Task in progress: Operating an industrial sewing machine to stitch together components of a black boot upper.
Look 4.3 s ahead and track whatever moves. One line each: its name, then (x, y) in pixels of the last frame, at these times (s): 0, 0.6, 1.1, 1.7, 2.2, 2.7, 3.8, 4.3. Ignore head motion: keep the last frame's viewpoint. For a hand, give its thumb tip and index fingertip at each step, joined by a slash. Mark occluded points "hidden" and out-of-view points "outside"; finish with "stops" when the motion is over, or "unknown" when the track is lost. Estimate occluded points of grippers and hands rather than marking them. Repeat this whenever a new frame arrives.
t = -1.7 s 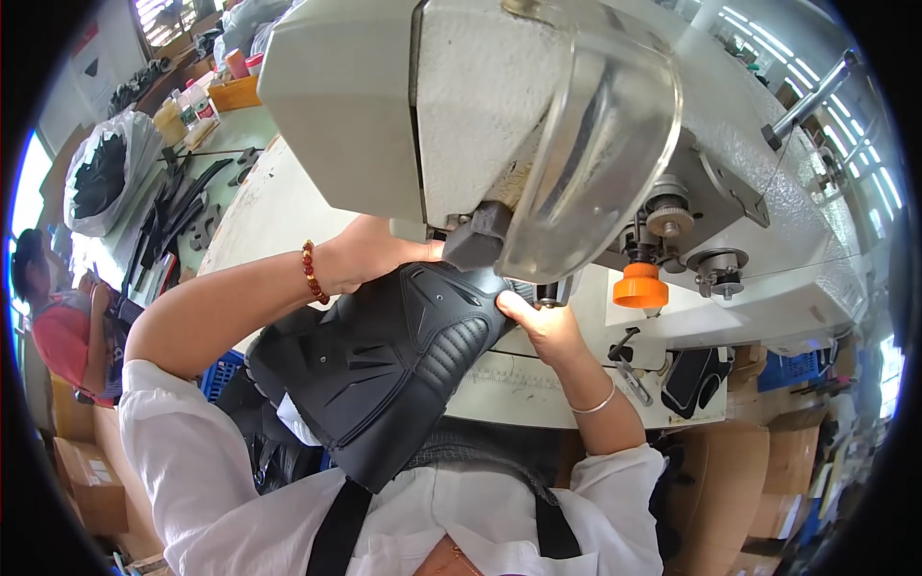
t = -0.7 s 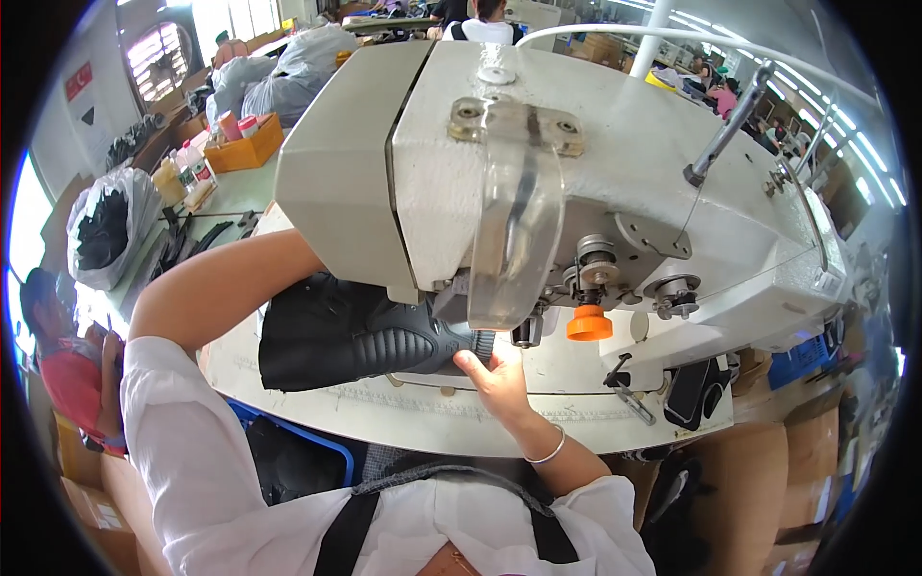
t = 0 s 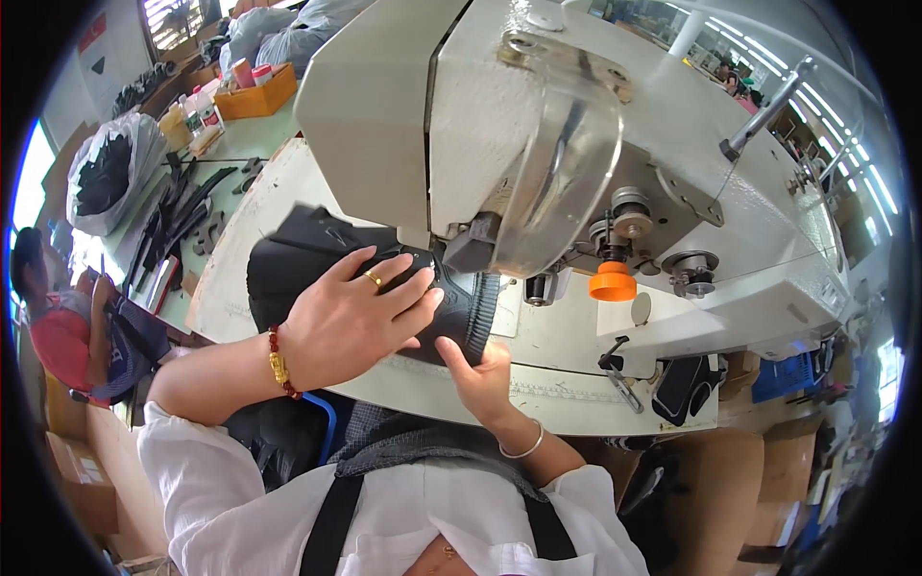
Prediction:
black boot upper: (367, 288) (377, 288) (379, 292) (381, 292) (380, 296) (383, 305) (382, 288) (380, 294)
left hand: (412, 348)/(431, 295) (415, 337)/(432, 295) (414, 319)/(438, 271) (418, 319)/(437, 262) (422, 315)/(437, 257) (427, 314)/(439, 258) (423, 295)/(420, 242) (426, 300)/(426, 252)
right hand: (446, 340)/(443, 341) (453, 345)/(448, 346) (455, 332)/(448, 329) (458, 338)/(450, 335) (465, 331)/(457, 327) (472, 331)/(468, 320) (445, 336)/(445, 317) (440, 350)/(441, 326)

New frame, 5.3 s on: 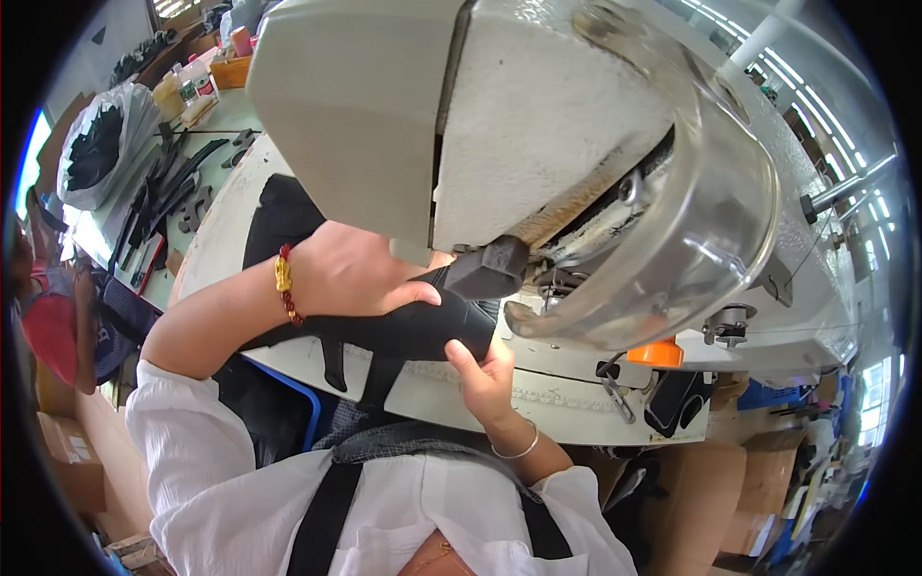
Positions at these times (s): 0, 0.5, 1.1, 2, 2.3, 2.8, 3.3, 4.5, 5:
black boot upper: (363, 300) (361, 301) (361, 290) (335, 260) (336, 251) (360, 253) (378, 252) (362, 254) (348, 250)
left hand: (428, 307)/(440, 263) (433, 289)/(450, 249) (415, 305)/(400, 269) (444, 332)/(451, 309) (436, 328)/(443, 310) (394, 295)/(445, 277) (395, 280)/(443, 268) (402, 281)/(448, 265) (442, 307)/(443, 273)
right hand: (449, 345)/(449, 323) (457, 341)/(452, 331) (455, 328)/(458, 305) (461, 319)/(460, 302) (459, 321)/(450, 311) (500, 314)/(496, 299) (498, 304)/(496, 285) (497, 304)/(497, 294) (426, 359)/(422, 312)

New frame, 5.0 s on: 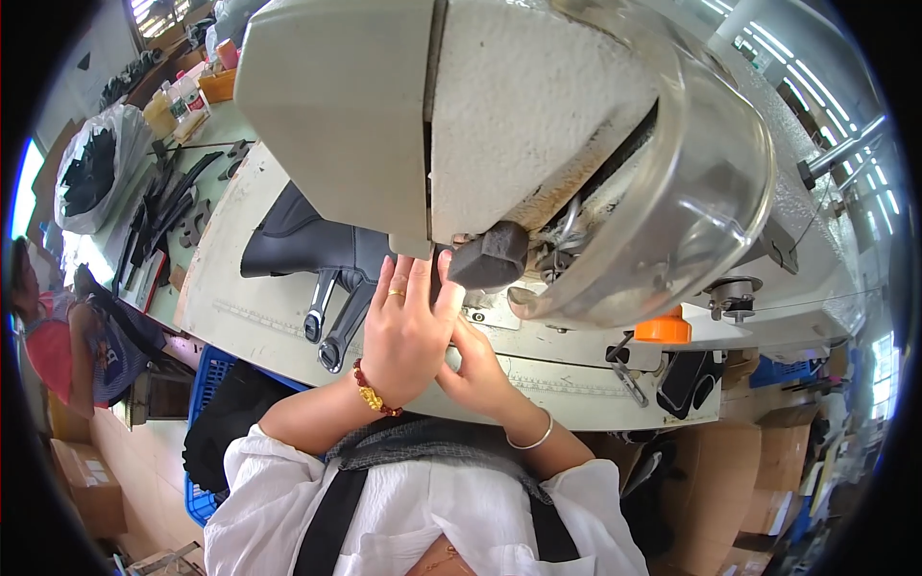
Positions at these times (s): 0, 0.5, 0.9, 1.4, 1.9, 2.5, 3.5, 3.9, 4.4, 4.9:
black boot upper: (346, 252) (340, 276) (326, 272) (335, 269) (339, 278) (376, 356) (420, 358) (423, 366) (420, 374) (427, 366)
left hand: (444, 302)/(442, 268) (412, 327)/(441, 282) (428, 324)/(446, 288) (428, 302)/(436, 271) (424, 303)/(448, 258) (448, 342)/(452, 280) (452, 256)/(434, 208) (454, 249)/(455, 229) (452, 255)/(457, 222) (447, 238)/(449, 212)
right hand: (432, 355)/(425, 308) (407, 357)/(411, 350) (417, 359)/(417, 352) (425, 332)/(423, 326) (438, 328)/(431, 327) (494, 333)/(481, 312) (533, 293)/(536, 243) (525, 298)/(507, 264) (519, 299)/(502, 274) (522, 279)/(540, 277)

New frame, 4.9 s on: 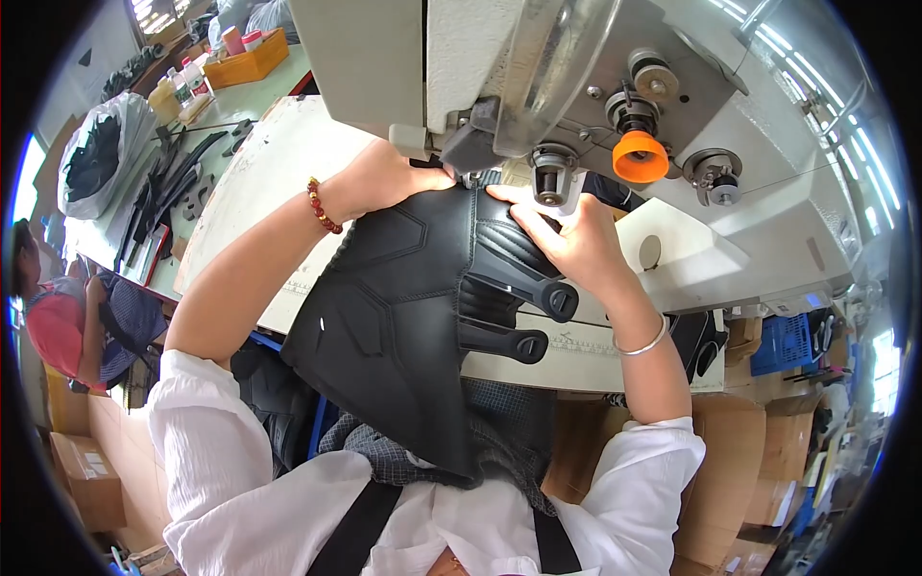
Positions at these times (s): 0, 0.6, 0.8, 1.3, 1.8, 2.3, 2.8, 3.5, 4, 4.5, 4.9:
black boot upper: (425, 305) (418, 300) (410, 300) (371, 262) (335, 215) (334, 204) (330, 202) stops
left hand: (447, 178)/(449, 157) (454, 176)/(461, 142) (454, 177)/(463, 142) (426, 187)/(430, 144) (472, 289)/(465, 216) (478, 284)/(467, 227) (464, 276)/(461, 236) (462, 273)/(456, 240) (458, 274)/(449, 255) (457, 240)/(443, 218) (448, 239)/(448, 194)
right hand: (518, 215)/(536, 217) (525, 212)/(512, 191) (520, 212)/(505, 188) (500, 221)/(517, 201) (459, 269)/(456, 247) (454, 278)/(443, 272) (445, 288)/(436, 292) (443, 298)/(436, 293) (438, 285)/(432, 284) (441, 264)/(438, 257) (445, 254)/(443, 238)

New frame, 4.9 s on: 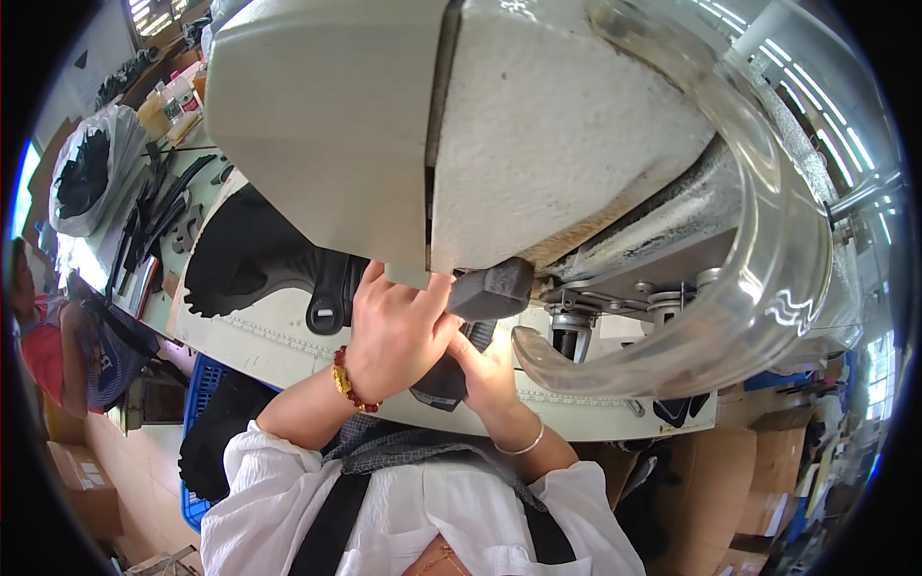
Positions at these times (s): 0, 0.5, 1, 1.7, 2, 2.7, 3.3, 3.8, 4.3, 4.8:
black boot upper: (320, 271) (348, 274) (322, 278) (322, 275) (324, 270) (346, 273) (339, 265) (340, 259) stops
left hand: (448, 318)/(448, 276) (450, 326)/(451, 292) (439, 334)/(446, 317) (434, 322)/(439, 302) (435, 297)/(443, 283) (416, 383)/(414, 356) (413, 284)/(420, 288) (420, 270)/(432, 279) (422, 262)/(419, 290) (418, 254)/(419, 283)
right hand: (444, 331)/(441, 310) (442, 358)/(442, 339) (438, 365)/(433, 335) (448, 345)/(435, 322) (452, 325)/(443, 308) (465, 327)/(458, 310) (466, 329)/(444, 318) (475, 307)/(460, 294) (525, 329)/(521, 316) (501, 318)/(485, 301)

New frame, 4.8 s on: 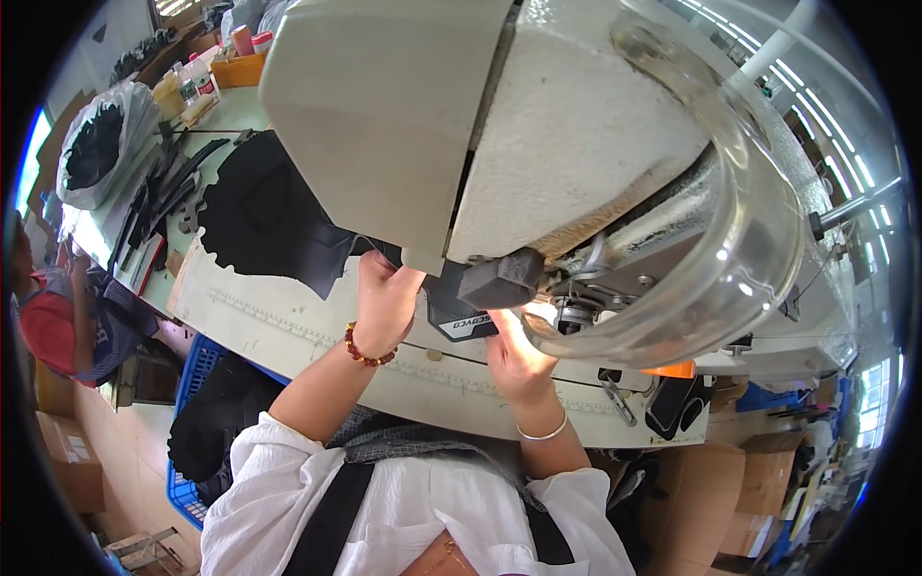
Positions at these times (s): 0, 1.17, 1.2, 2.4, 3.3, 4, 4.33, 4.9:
black boot upper: (349, 242) (347, 243) (348, 243) (355, 241) (350, 244) (353, 248) (325, 315) (348, 353)
left hand: (427, 250)/(426, 277) (441, 258)/(445, 260) (441, 257)/(445, 259) (443, 240)/(445, 245) (441, 231)/(442, 237) (434, 233)/(436, 238) (399, 350)/(436, 375) (343, 268)/(352, 220)
right hand: (503, 317)/(490, 299) (512, 327)/(492, 298) (512, 328)/(492, 299) (499, 317)/(497, 305) (504, 306)/(503, 293) (500, 309)/(499, 288) (466, 332)/(467, 317) (432, 283)/(414, 313)

